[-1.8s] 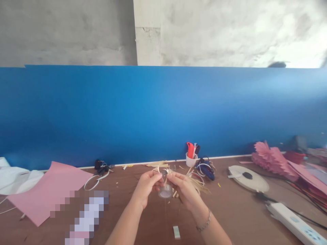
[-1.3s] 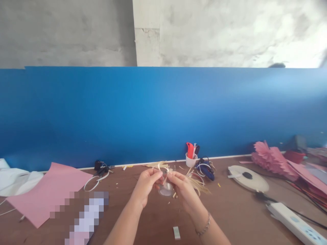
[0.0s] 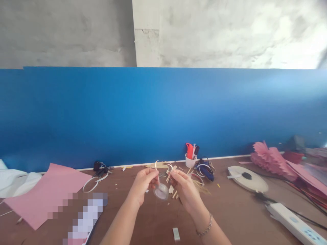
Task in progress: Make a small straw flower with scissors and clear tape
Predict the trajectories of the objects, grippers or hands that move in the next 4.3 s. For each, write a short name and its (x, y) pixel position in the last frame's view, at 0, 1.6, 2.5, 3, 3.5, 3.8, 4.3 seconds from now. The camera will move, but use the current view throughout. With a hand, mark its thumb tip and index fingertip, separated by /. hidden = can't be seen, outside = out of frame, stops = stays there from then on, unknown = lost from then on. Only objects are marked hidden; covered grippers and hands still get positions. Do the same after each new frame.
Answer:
clear tape roll: (161, 192) (147, 200) (150, 194) (152, 189) (147, 185) (149, 179) (150, 181)
black-handled scissors: hidden hidden (178, 190) (176, 197) (171, 192) (167, 189) (160, 196)
small straw flower with long thin stem: (156, 167) (144, 174) (141, 171) (138, 170) (136, 169) (134, 167) (133, 166)
small straw flower with spread petals: (171, 169) (167, 176) (158, 185) stops
left hand: (159, 171)/(157, 176) (147, 179)/(144, 184) (145, 176)/(143, 180) (142, 173)/(142, 177) (139, 172)/(139, 175) (138, 171)/(138, 173) (137, 170)/(137, 171)
right hand: (172, 172)/(171, 176) (167, 185)/(165, 183) (189, 196)/(182, 192) (185, 196)/(179, 195) unknown

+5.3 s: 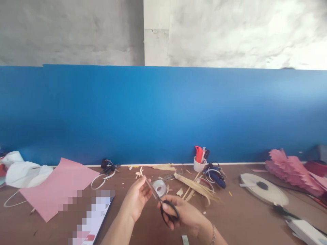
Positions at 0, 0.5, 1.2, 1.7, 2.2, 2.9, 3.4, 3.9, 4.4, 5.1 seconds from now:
clear tape roll: (159, 188) (153, 206) (164, 196) (165, 196) (161, 197) (158, 203) (155, 208) stops
black-handled scissors: (161, 202) (154, 218) (208, 206) stops
small straw flower with long thin stem: (141, 173) (133, 187) (138, 192) stops
small straw flower with spread petals: (169, 190) (169, 190) (169, 190) (169, 190) (169, 190) (169, 188) (170, 180) (170, 179) (163, 170) (157, 163)
left hand: (146, 177)/(145, 178) (138, 190)/(135, 191) (136, 199)/(135, 198) (165, 204)/(166, 202) (159, 205)/(161, 204) (166, 195)/(163, 193) (166, 186)/(167, 189) (168, 184)/(169, 191) (163, 173)/(163, 180) (161, 170)/(164, 174)
right hand: (162, 204)/(160, 208) (152, 217)/(151, 226) (209, 212)/(205, 203) (209, 215)/(203, 202) unknown

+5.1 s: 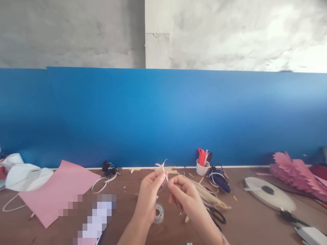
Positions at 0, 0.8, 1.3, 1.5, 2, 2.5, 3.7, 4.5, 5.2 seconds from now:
black-handled scissors: (212, 210) (212, 210) (212, 210) (212, 210) (206, 210) (190, 217) (170, 197) (170, 197) (172, 200)
small straw flower with spread petals: (162, 168) (162, 167) (163, 169) (161, 169) (147, 166) (139, 170) (153, 180) (153, 180) (156, 184)
left hand: (164, 174)/(168, 179) (165, 173)/(167, 176) (166, 174)/(169, 180) (166, 174)/(166, 180) (154, 168)/(153, 171) (148, 171)/(148, 172) (160, 182)/(161, 183) (160, 182)/(161, 184) (164, 185)/(165, 189)
right hand: (168, 181)/(170, 189) (169, 184)/(172, 191) (169, 183)/(172, 191) (172, 180)/(174, 188) (221, 219)/(208, 208) (189, 224)/(183, 209) (164, 194)/(165, 202) (163, 194)/(164, 201) (166, 196)/(167, 204)

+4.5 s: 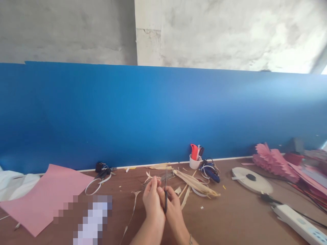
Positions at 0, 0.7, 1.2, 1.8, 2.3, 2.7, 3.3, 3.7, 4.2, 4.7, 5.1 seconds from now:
black-handled scissors: (166, 191) (168, 194) (169, 193) (181, 206) stops
small straw flower with spread petals: (149, 177) (152, 180) (151, 181) (155, 167) (156, 165) (163, 169) (173, 175) stops
left hand: (155, 178)/(157, 180) (160, 180)/(160, 185) (159, 180)/(161, 185) (158, 170)/(160, 175) (159, 169)/(161, 173) (162, 174)/(166, 181) (168, 180)/(172, 184) (169, 180)/(173, 185) (171, 182)/(173, 178) (171, 182)/(173, 186) (171, 183)/(174, 186)
right hand: (159, 189)/(160, 196) (162, 191)/(163, 198) (161, 192)/(162, 199) (183, 218)/(183, 203) (190, 217)/(184, 213) (175, 179)/(171, 180) (180, 175)/(177, 183) (181, 178)/(179, 184) (180, 177)/(178, 184) (181, 180)/(179, 185) (182, 180)/(179, 187)

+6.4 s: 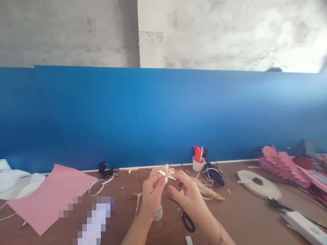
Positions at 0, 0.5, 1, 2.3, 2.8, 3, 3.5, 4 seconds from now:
clear tape roll: (158, 213) (158, 213) (158, 213) (158, 213) (158, 209) (162, 196) (164, 190) (172, 176)
small straw flower with spread petals: (167, 174) (170, 170) (166, 173) (167, 171) (151, 161) (145, 164) (148, 173) (155, 179)
left hand: (166, 177)/(171, 181) (168, 179)/(174, 178) (165, 176)/(170, 183) (164, 175)/(167, 175) (152, 168)/(154, 170) (148, 172)/(150, 173) (150, 183)/(152, 184) (156, 188)/(158, 188)
right hand: (171, 185)/(166, 181) (171, 181)/(167, 183) (173, 181)/(171, 178) (173, 181)/(171, 172) (161, 214)/(158, 215) (165, 198)/(164, 199) (171, 189)/(166, 190) (179, 174)/(177, 177)

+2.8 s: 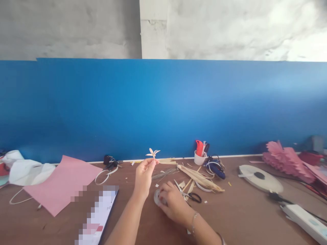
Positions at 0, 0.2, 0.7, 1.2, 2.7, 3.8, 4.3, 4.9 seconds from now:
clear tape roll: (159, 198) (164, 185) (165, 179) (173, 167) (155, 183) (163, 186) stops
small straw flower with spread petals: (153, 154) (148, 157) (151, 164) (157, 170) (146, 164) (165, 174) (165, 175) (162, 172)
left hand: (155, 160)/(156, 162) (150, 164)/(153, 164) (152, 173)/(154, 174) (158, 178)/(160, 178) (146, 173)/(149, 173) (157, 181)/(161, 179) (157, 183)/(161, 180) (156, 180)/(159, 178)
right hand: (163, 202)/(160, 203) (167, 188)/(166, 189) (173, 179)/(168, 180) (181, 166)/(179, 169) (161, 180)/(162, 192) (164, 181)/(163, 186) (164, 185)/(166, 186) (169, 188)/(165, 184)

